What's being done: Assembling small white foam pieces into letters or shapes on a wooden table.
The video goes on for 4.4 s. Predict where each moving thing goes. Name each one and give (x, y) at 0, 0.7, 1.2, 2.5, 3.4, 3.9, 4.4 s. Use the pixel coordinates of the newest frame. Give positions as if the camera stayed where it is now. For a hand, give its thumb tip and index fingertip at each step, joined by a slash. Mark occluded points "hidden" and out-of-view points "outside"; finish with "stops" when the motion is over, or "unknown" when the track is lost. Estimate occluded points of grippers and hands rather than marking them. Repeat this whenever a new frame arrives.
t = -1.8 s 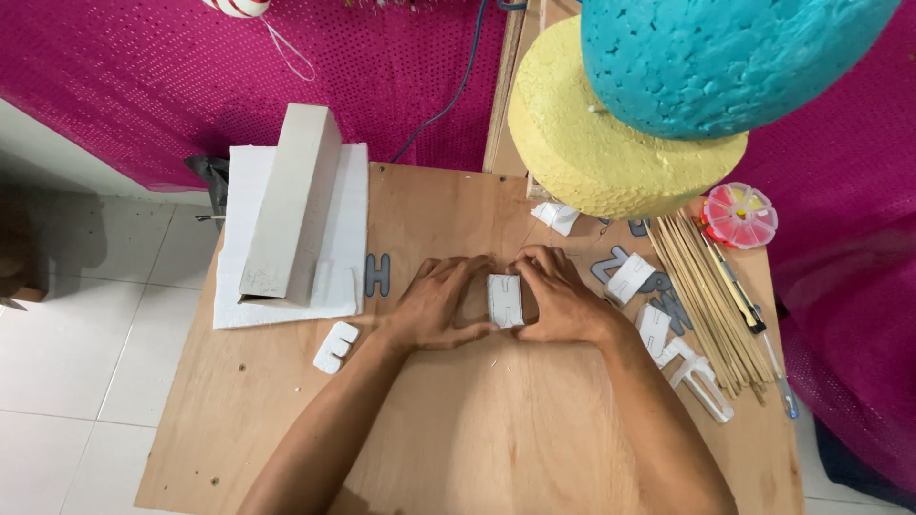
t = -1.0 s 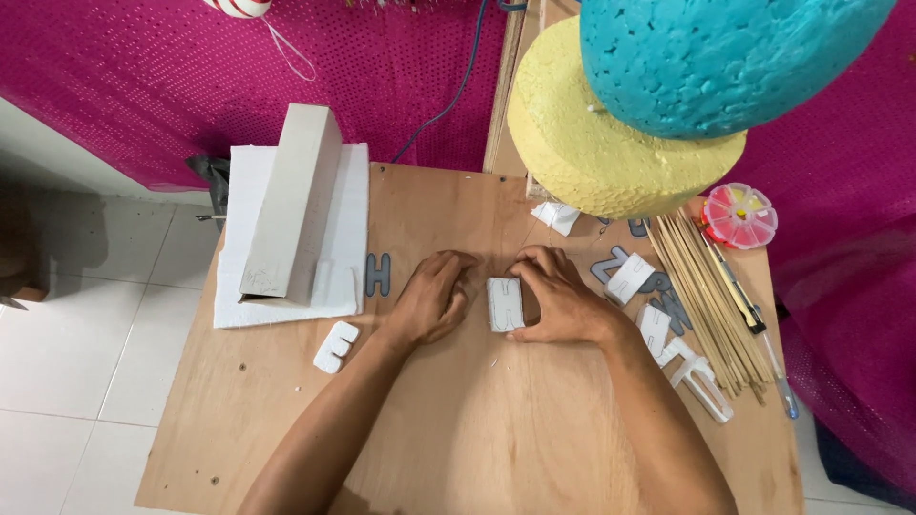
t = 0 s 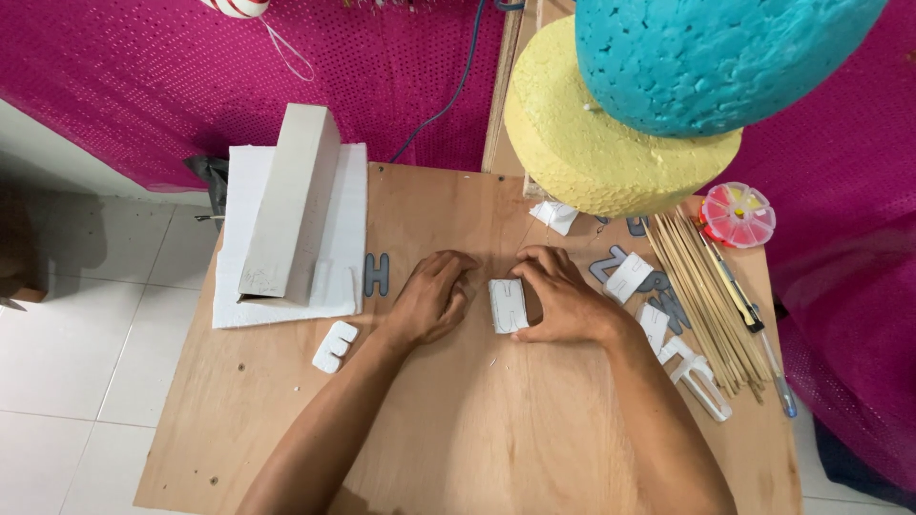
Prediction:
right hand: (517, 344)/(516, 281) (520, 345)/(517, 282) (522, 342)/(519, 279) (526, 334)/(519, 273) (523, 329)/(516, 268) stops

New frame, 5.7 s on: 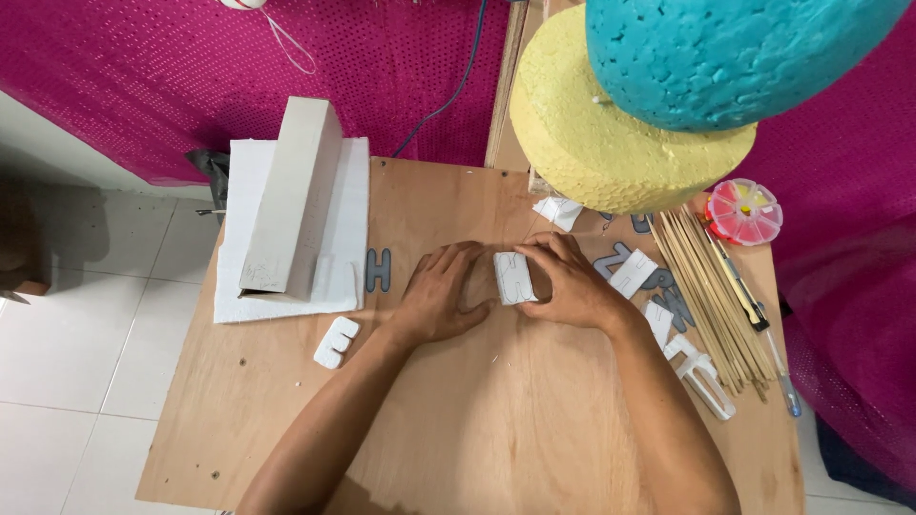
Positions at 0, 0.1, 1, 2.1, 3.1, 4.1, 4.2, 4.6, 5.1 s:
left hand: (486, 307)/(484, 251) (493, 310)/(487, 248) (498, 307)/(489, 236) (499, 302)/(494, 238) (497, 302)/(502, 250) (476, 284)/(499, 247) stops
right hand: (526, 313)/(518, 252) (526, 312)/(519, 252) (526, 309)/(520, 250) (527, 304)/(519, 244) (525, 301)/(517, 240) (523, 296)/(516, 236) (523, 294)/(516, 235) stops

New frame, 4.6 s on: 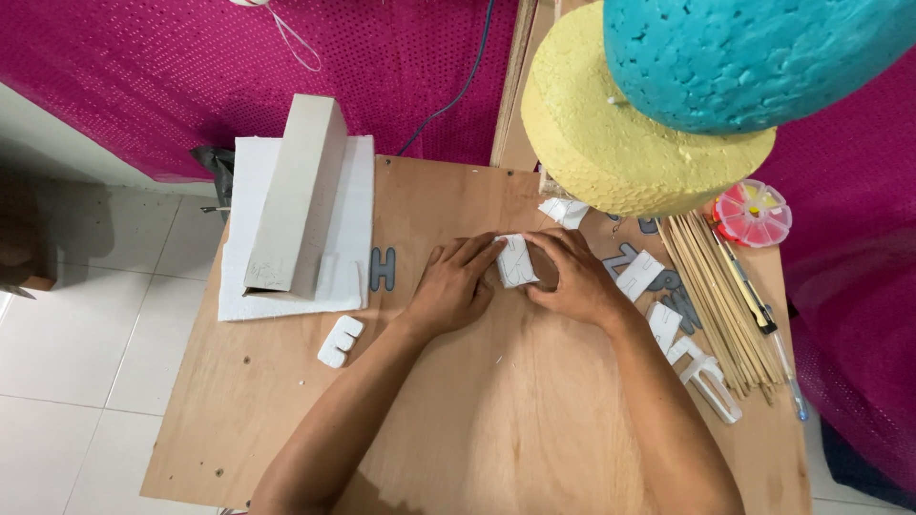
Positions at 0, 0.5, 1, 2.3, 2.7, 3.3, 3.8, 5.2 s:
right hand: (526, 292)/(522, 233) (528, 288)/(525, 235) (528, 287)/(531, 255) (532, 296)/(527, 255) (531, 295)/(526, 256) (529, 296)/(525, 256) (529, 296)/(526, 259) (529, 301)/(526, 266)

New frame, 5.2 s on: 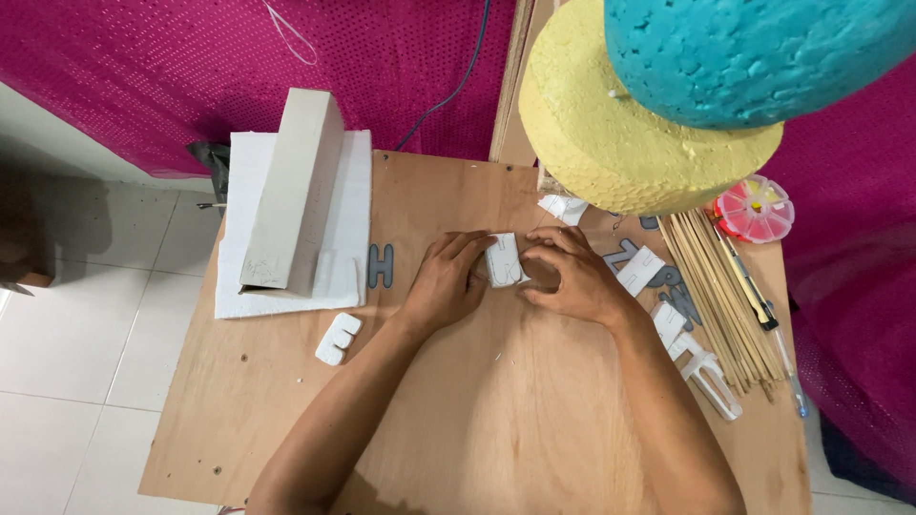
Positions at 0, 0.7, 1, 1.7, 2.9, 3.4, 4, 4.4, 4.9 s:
left hand: (471, 275)/(495, 239) (471, 274)/(496, 243) (471, 274)/(496, 245) (472, 274)/(496, 248) (472, 275)/(496, 249) (472, 278)/(494, 250) (487, 297)/(496, 249) stops

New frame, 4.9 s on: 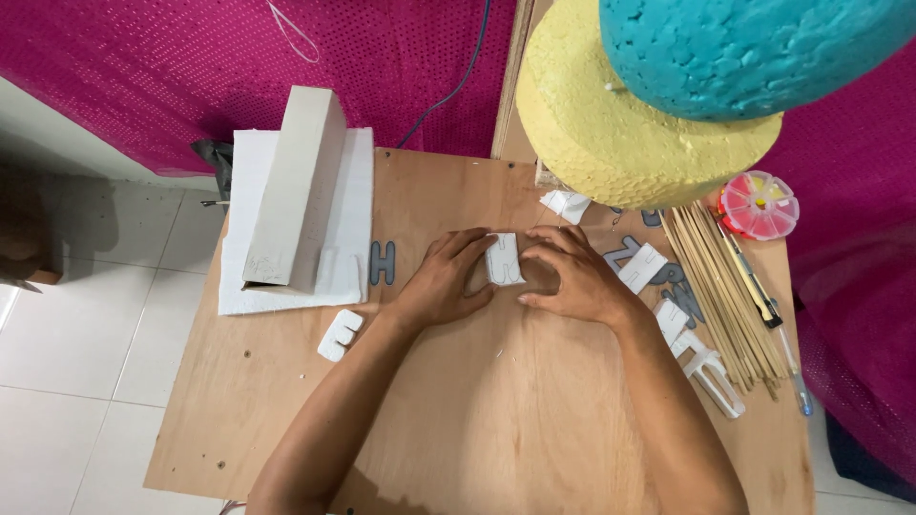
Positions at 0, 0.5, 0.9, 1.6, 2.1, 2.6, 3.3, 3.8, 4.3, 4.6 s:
white foam letter H piece: (502, 259) (503, 257) (502, 254) (501, 252) (499, 251) (495, 247) (478, 226) (453, 294) (500, 349) (502, 349)
left hand: (489, 290)/(494, 240) (490, 285)/(494, 237) (490, 283)/(494, 235) (489, 281)/(493, 233) (487, 279)/(489, 228) (484, 277)/(485, 227) (479, 253)/(461, 211) (457, 325)/(431, 272) (484, 384)/(489, 332) (489, 389)/(495, 335)
right hand: (524, 306)/(526, 263) (525, 304)/(525, 260) (524, 304)/(524, 258) (524, 302)/(523, 254) (526, 302)/(523, 256) (523, 301)/(521, 247) (528, 301)/(522, 231) (534, 330)/(543, 301) (521, 376)/(516, 345) (522, 371)/(516, 344)

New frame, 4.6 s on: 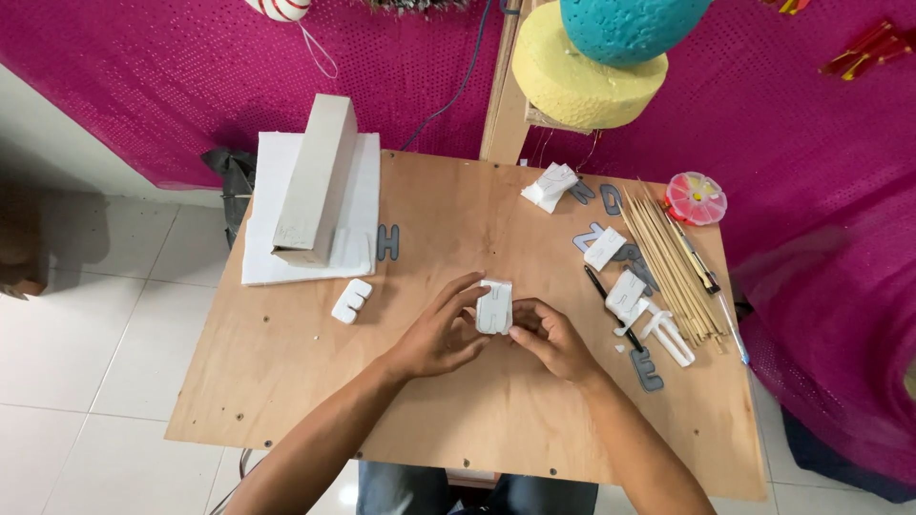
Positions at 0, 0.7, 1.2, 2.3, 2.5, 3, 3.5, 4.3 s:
white foam letter H piece: (494, 308) (496, 316) (496, 333) (500, 314) (506, 307) (506, 308) (502, 317) (509, 338)
white foam offcut frame: hidden hidden (511, 311) (512, 301) (517, 297) (516, 297) (517, 300) (537, 334)
left hand: (484, 337)/(489, 287) (485, 340)/(487, 291) (486, 320)/(489, 303) (491, 334)/(481, 288) (490, 335)/(487, 304) (490, 332)/(487, 310) (484, 328)/(486, 309) (500, 362)/(497, 298)
right hand: (511, 330)/(505, 309) (510, 330)/(508, 300) (507, 330)/(510, 304) (515, 318)/(522, 290) (523, 312)/(533, 284) (521, 315)/(534, 290) (515, 323)/(527, 285) (550, 311)/(542, 307)

